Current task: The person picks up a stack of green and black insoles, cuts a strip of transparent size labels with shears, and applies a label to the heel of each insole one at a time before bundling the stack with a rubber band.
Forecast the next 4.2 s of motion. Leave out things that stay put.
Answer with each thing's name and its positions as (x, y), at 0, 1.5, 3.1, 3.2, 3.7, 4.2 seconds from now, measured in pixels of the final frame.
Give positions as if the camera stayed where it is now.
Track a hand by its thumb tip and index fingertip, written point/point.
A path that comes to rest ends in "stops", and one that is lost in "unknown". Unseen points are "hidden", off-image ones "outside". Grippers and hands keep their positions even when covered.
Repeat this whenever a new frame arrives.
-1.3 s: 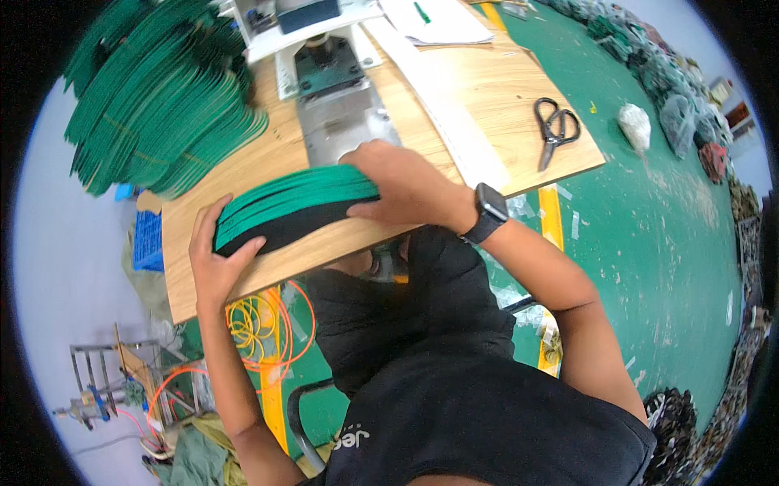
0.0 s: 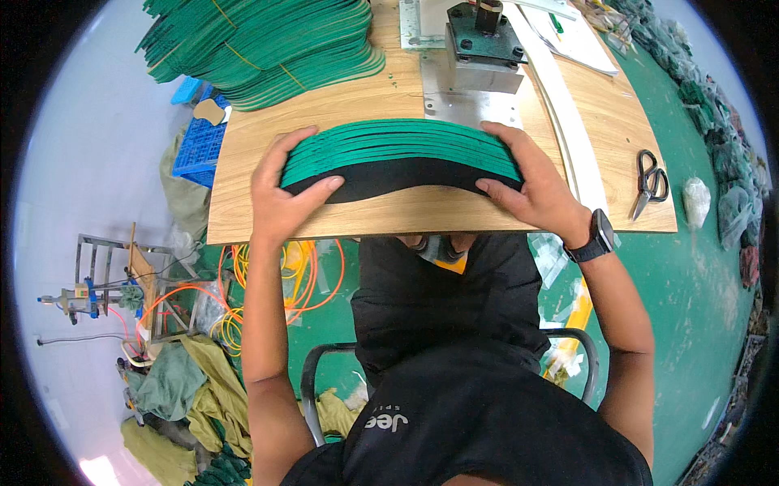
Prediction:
stack of green and black insoles: (399, 158) (415, 165) (418, 126) (417, 116) (412, 113) (411, 109)
left hand: (338, 180)/(311, 128) (335, 204)/(327, 129) (344, 163)/(307, 96) (342, 149)/(308, 89) (339, 141)/(305, 85) (339, 136)/(302, 85)
right hand: (485, 186)/(487, 127) (497, 191)/(510, 133) (487, 144)/(511, 125) (484, 133)/(509, 116) (481, 123)/(498, 94) (483, 121)/(498, 91)

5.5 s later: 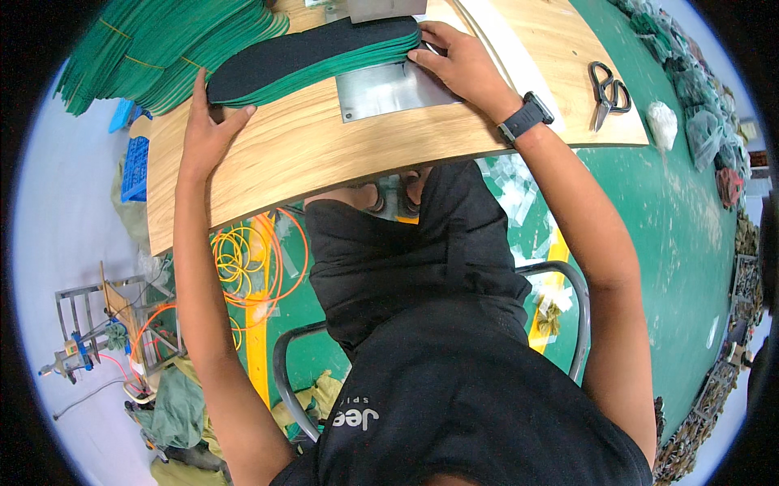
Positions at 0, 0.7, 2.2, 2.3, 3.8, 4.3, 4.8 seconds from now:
transparent label strip: hidden hidden (492, 32) (490, 27) (481, 183) (510, 197) (492, 182)
black shears: (607, 95) (607, 95) (607, 95) (607, 95) (607, 95) (601, 97) (645, 163)
left hand: (253, 106)/(207, 70) (260, 333)/(246, 314) (450, 193)/(465, 199) (459, 176)/(477, 182) (433, 122)/(475, 128) (460, 123)/(482, 137) (461, 128)/(470, 130)
right hand: (413, 54)/(419, 25) (593, 268)/(599, 265) outside/(508, 14) outside/(506, 14) (502, 203)/(505, 210) (626, 103)/(609, 76) (632, 188)/(636, 167)

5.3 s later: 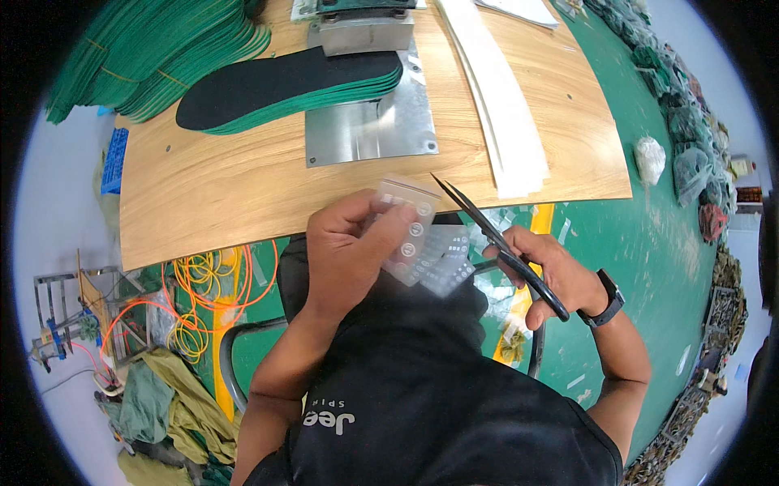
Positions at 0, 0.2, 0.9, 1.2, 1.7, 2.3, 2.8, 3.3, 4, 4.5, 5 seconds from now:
transparent label strip: (420, 243) (418, 239) (403, 235) (403, 237) (410, 254) (408, 257) (410, 264) (390, 233) (290, 331) (270, 252) (303, 202)
black shears: (505, 252) (491, 248) (478, 250) (474, 252) (478, 268) (473, 275) (474, 274) (570, 124) (547, 89) (556, 95) (556, 95)
left hand: (404, 211)/(410, 212) (413, 218)/(414, 217) (405, 217)/(404, 222) (398, 216)/(405, 221) (403, 231)/(412, 241) (401, 237)/(410, 246) (403, 247)/(407, 257) (383, 216)/(390, 208) unknown
right hand: (530, 339)/(492, 254) (522, 343)/(480, 255) (510, 335)/(467, 262) (502, 332)/(471, 271) (489, 339)/(481, 273) (476, 337)/(488, 284) (471, 315)/(491, 276) (575, 141)/(587, 136) (569, 86)/(578, 76) (264, 299)/(275, 279) (304, 197)/(320, 211)

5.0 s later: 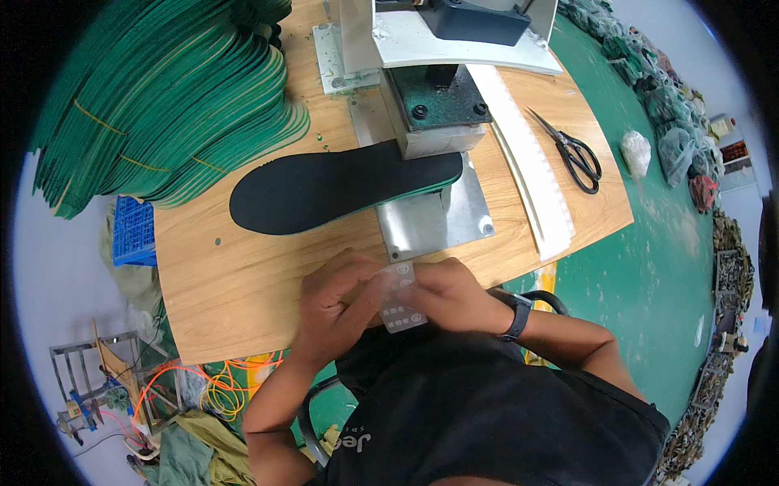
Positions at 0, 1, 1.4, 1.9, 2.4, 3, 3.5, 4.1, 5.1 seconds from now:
transparent label strip: (399, 298) (416, 288) (417, 283) (440, 234) (434, 226) (438, 226) (438, 230) (454, 243) (440, 226)
left hand: (384, 282)/(388, 276) (398, 257)/(401, 250) (404, 249)/(407, 247) (372, 169)/(346, 118) (391, 202)/(364, 139) (382, 198)/(364, 137) (385, 198)/(374, 153) (354, 183)/(349, 174) (325, 169)/(327, 171)
right hand: (397, 292)/(407, 299) (420, 281)/(403, 296) (427, 275)/(413, 295) (443, 203)/(442, 229) (437, 181)/(436, 207) (438, 178)/(437, 201) (439, 177)/(435, 203) (459, 226)/(459, 253) (439, 176)/(440, 203)

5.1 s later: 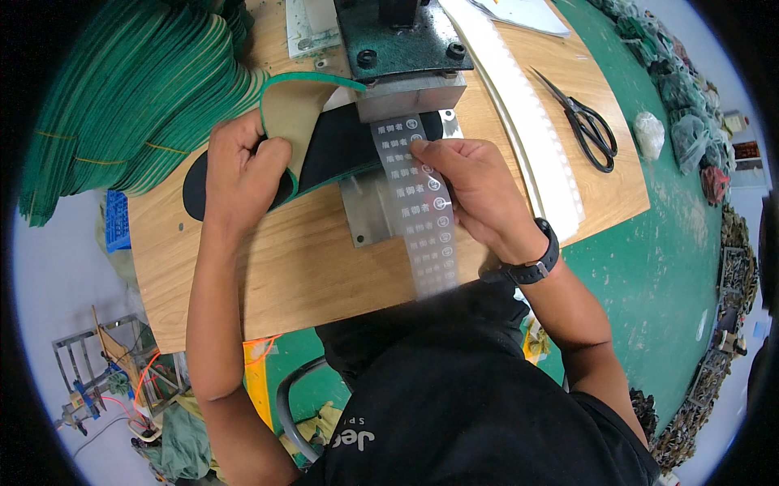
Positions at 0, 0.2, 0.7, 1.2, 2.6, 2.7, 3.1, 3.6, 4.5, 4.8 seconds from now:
stack of green and black insoles: (312, 151) (314, 154) (315, 153) (311, 147) (306, 150) (309, 147) (312, 151) (313, 149) (293, 147) (291, 150)
left hand: (274, 142)/(280, 143) (282, 142)/(289, 137) (356, 180)/(331, 101) (354, 176)/(325, 104) (296, 100)/(312, 101) (296, 103)/(309, 100) (341, 144)/(317, 107) (344, 183)/(322, 114) (260, 127)/(264, 119) (268, 124)/(270, 118)
right hand: (417, 143)/(418, 176) (413, 140)/(417, 178) (444, 130)/(429, 179) (423, 162)/(417, 192) (420, 149)/(418, 180) (419, 146)/(418, 180) (417, 148)/(421, 190) (424, 159)/(425, 193) (417, 156)/(408, 186) (419, 155)/(417, 189)

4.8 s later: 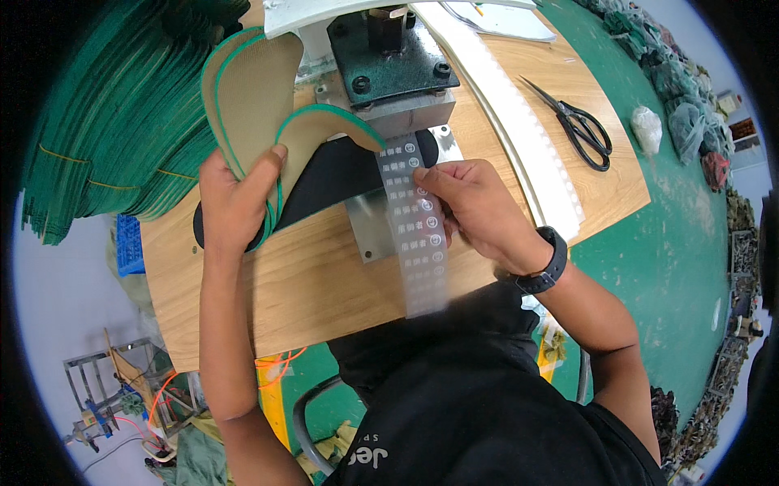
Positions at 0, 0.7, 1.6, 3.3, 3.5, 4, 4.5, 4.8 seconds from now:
stack of green and black insoles: (298, 173) (329, 169) (300, 172) (292, 178) (291, 177) (298, 176) (322, 174) (315, 169)
left hand: (275, 149)/(277, 143) (352, 203)/(323, 109) (271, 145)/(273, 130) (269, 162)/(271, 146) (269, 158)/(269, 148) (298, 157)/(292, 129) (342, 199)/(309, 107) (342, 197)/(314, 126)
right hand: (418, 171)/(419, 204) (432, 156)/(421, 201) (429, 171)/(426, 198) (417, 175)/(426, 206) (412, 173)/(424, 206) (410, 177)/(423, 211) (437, 151)/(423, 205) (438, 153)/(426, 205)

